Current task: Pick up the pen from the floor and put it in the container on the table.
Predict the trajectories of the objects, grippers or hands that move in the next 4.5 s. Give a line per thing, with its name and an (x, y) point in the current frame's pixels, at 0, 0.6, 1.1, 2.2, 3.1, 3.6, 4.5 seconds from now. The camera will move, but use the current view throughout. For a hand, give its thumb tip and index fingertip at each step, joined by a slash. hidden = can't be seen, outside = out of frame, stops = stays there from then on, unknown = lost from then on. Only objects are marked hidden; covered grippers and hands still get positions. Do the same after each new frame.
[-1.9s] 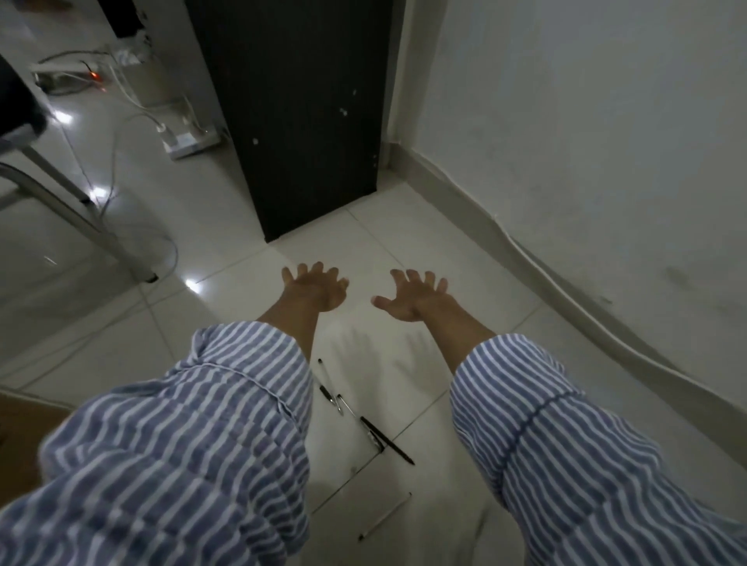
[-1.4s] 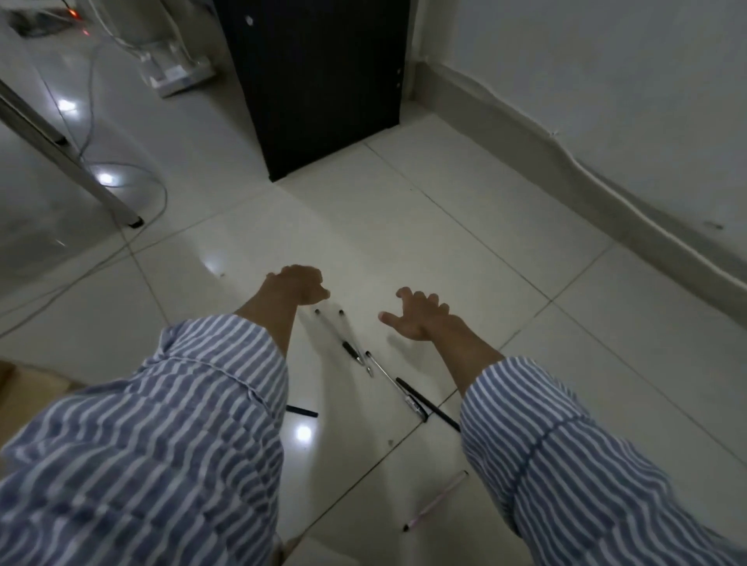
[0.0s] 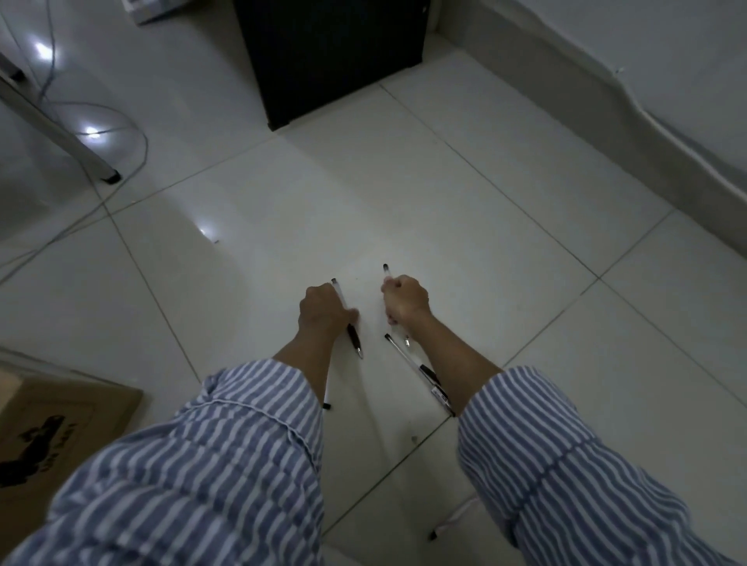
clear pen with black grip: (348, 320) (346, 294) (319, 370) (339, 328) (467, 392) (491, 457) (435, 340)
slim white pen: (394, 303) (409, 329) (396, 303) (435, 317) (511, 334) (530, 330) (507, 318)
clear pen with black cap: (419, 373) (419, 373) (394, 366) (436, 323) (525, 384) (549, 373) (512, 344)
black pen: (326, 406) (326, 406) (326, 406) (344, 347) (480, 417) (509, 483) (437, 382)
long black pen: (431, 377) (431, 377) (431, 377) (431, 377) (495, 369) (529, 360) (488, 321)
pink pen: (453, 518) (453, 518) (453, 518) (453, 518) (453, 518) (453, 518) (424, 346)
left hand: (357, 307)/(329, 302) (339, 294)/(332, 305) (302, 401)/(310, 383) (327, 331)/(328, 348) (456, 411)/(443, 397) (492, 505)/(464, 459) (426, 333)/(424, 340)
right hand: (387, 276)/(380, 293) (394, 346)/(409, 330) (397, 316)/(400, 309) (423, 343)/(439, 331) (502, 358)/(495, 356) (524, 345)/(515, 344) (482, 308)/(483, 315)

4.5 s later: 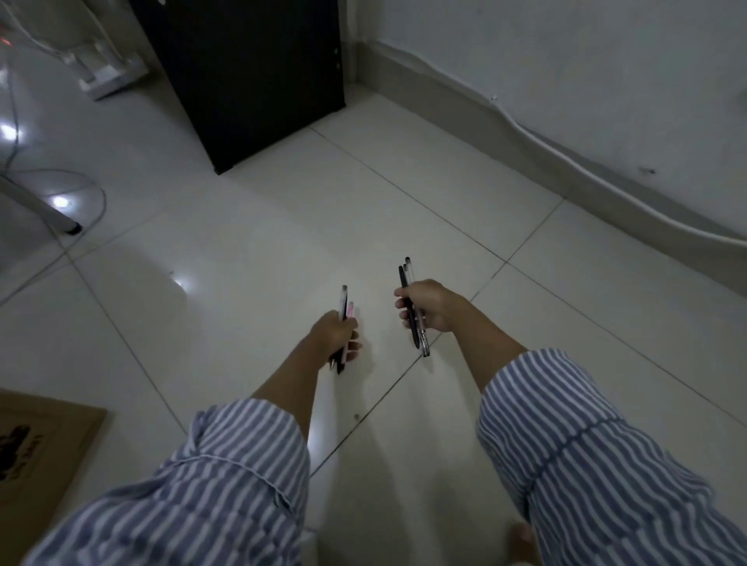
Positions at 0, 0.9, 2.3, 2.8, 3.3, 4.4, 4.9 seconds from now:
clear pen with black grip: (343, 315) outside hidden outside hidden hidden hidden
slim white pen: (414, 298) outside hidden hidden hidden hidden hidden
clear pen with black cap: (419, 317) outside hidden outside hidden hidden hidden
long black pen: (410, 307) outside hidden outside hidden hidden hidden
pink pen: (349, 330) outside hidden outside hidden hidden hidden
left hand: (353, 321)/(352, 328) outside unknown
right hand: (399, 295)/(397, 299) outside unknown

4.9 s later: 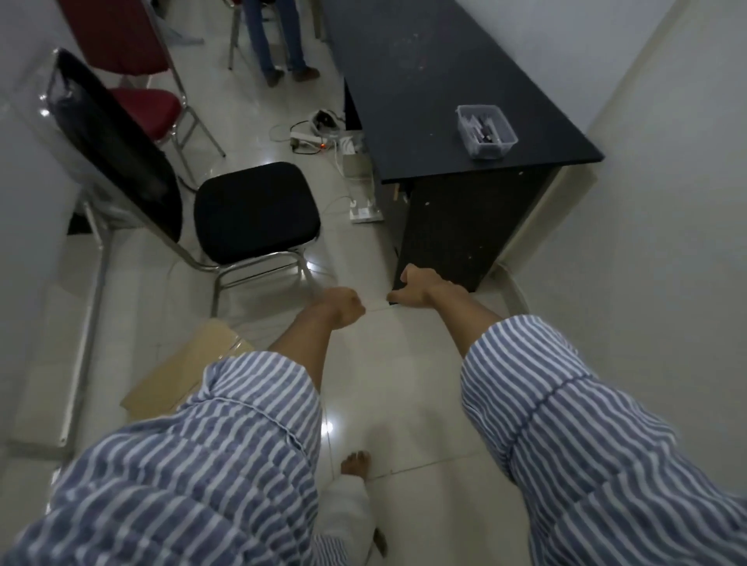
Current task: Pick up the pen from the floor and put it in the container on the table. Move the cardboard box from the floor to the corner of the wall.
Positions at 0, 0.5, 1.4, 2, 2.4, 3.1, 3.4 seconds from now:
taped cardboard box: (187, 371) (187, 371) (187, 371) (209, 389) (224, 374) (354, 335) (467, 389)
left hand: (361, 306)/(354, 304) (256, 380)/(256, 374) (162, 417)/(147, 412) (177, 421)/(158, 431) (171, 400)/(152, 397) (284, 337)/(279, 327) (399, 363)/(384, 335)
right hand: (385, 296)/(406, 276) (274, 364)/(297, 333) (200, 372)/(217, 347) (238, 367)/(260, 344) (265, 367)/(287, 352) (400, 368)/(440, 364) (525, 454)/(570, 463)

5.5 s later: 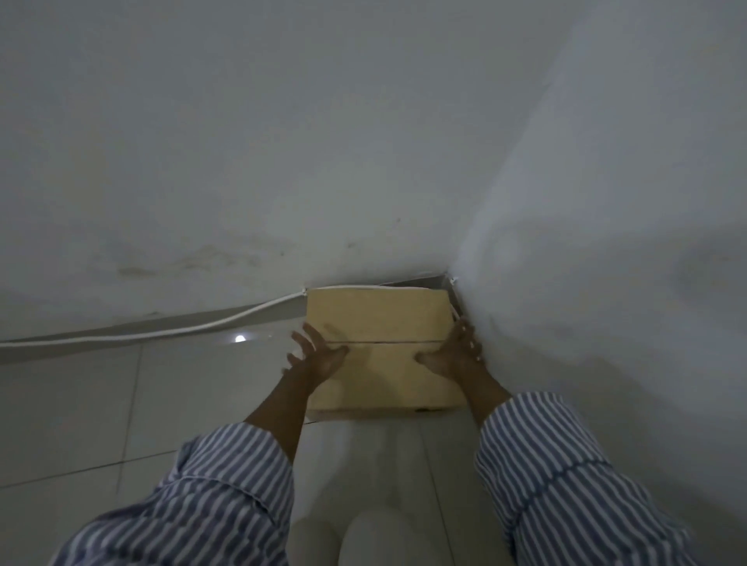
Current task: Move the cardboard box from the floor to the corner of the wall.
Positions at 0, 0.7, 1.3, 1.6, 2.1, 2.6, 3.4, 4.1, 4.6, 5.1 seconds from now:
taped cardboard box: (382, 348) (391, 320) stops
left hand: (346, 346)/(304, 326) (54, 259)/(85, 214) unknown
right hand: (412, 354)/(464, 319) (221, 270)/(343, 143) unknown

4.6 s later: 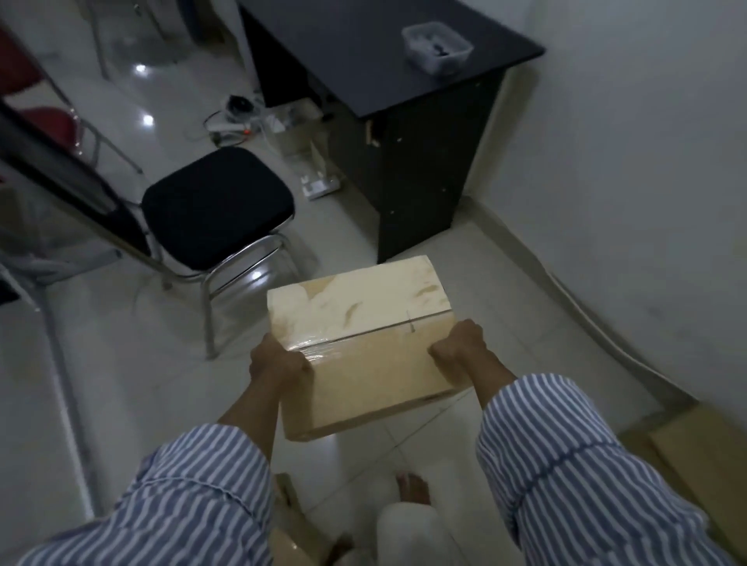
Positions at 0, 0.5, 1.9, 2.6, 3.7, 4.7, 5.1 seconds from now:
cardboard box with torn pale flap: (365, 344) (569, 368) outside outside stops
left hand: (309, 364)/(283, 341) (514, 349)/(480, 319) outside outside (559, 366)/(528, 341) outside outside
right hand: (432, 347)/(461, 331) (668, 401)/(702, 398) outside outside (578, 368)/(584, 321) (263, 540)/(254, 481) (240, 557)/(255, 501)

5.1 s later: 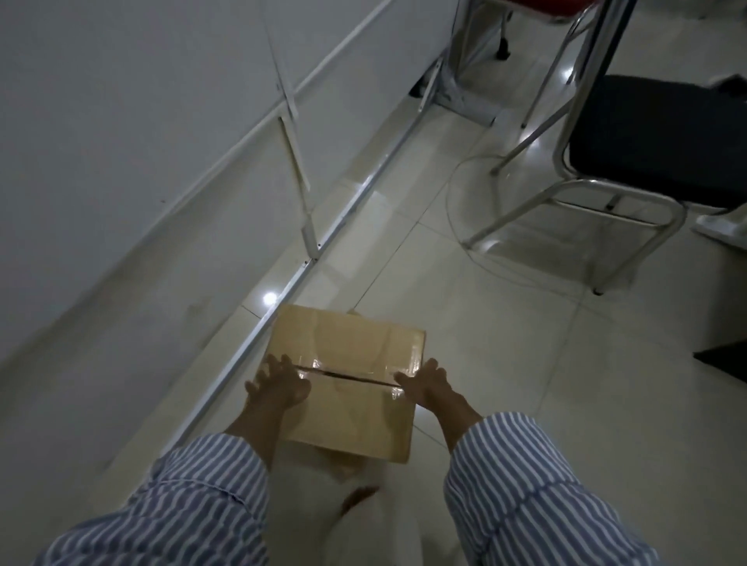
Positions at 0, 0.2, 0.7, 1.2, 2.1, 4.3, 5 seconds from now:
cardboard box with gaping seam: (344, 380) (341, 381) (351, 379) (515, 343) outside hidden hidden
left hand: (307, 378)/(282, 352) (297, 377)/(260, 360) (297, 388)/(260, 374) (420, 293)/(364, 257) outside unknown
right hand: (393, 374)/(432, 360) (389, 386)/(422, 382) (422, 381)/(443, 367) (605, 400)/(645, 395) unknown

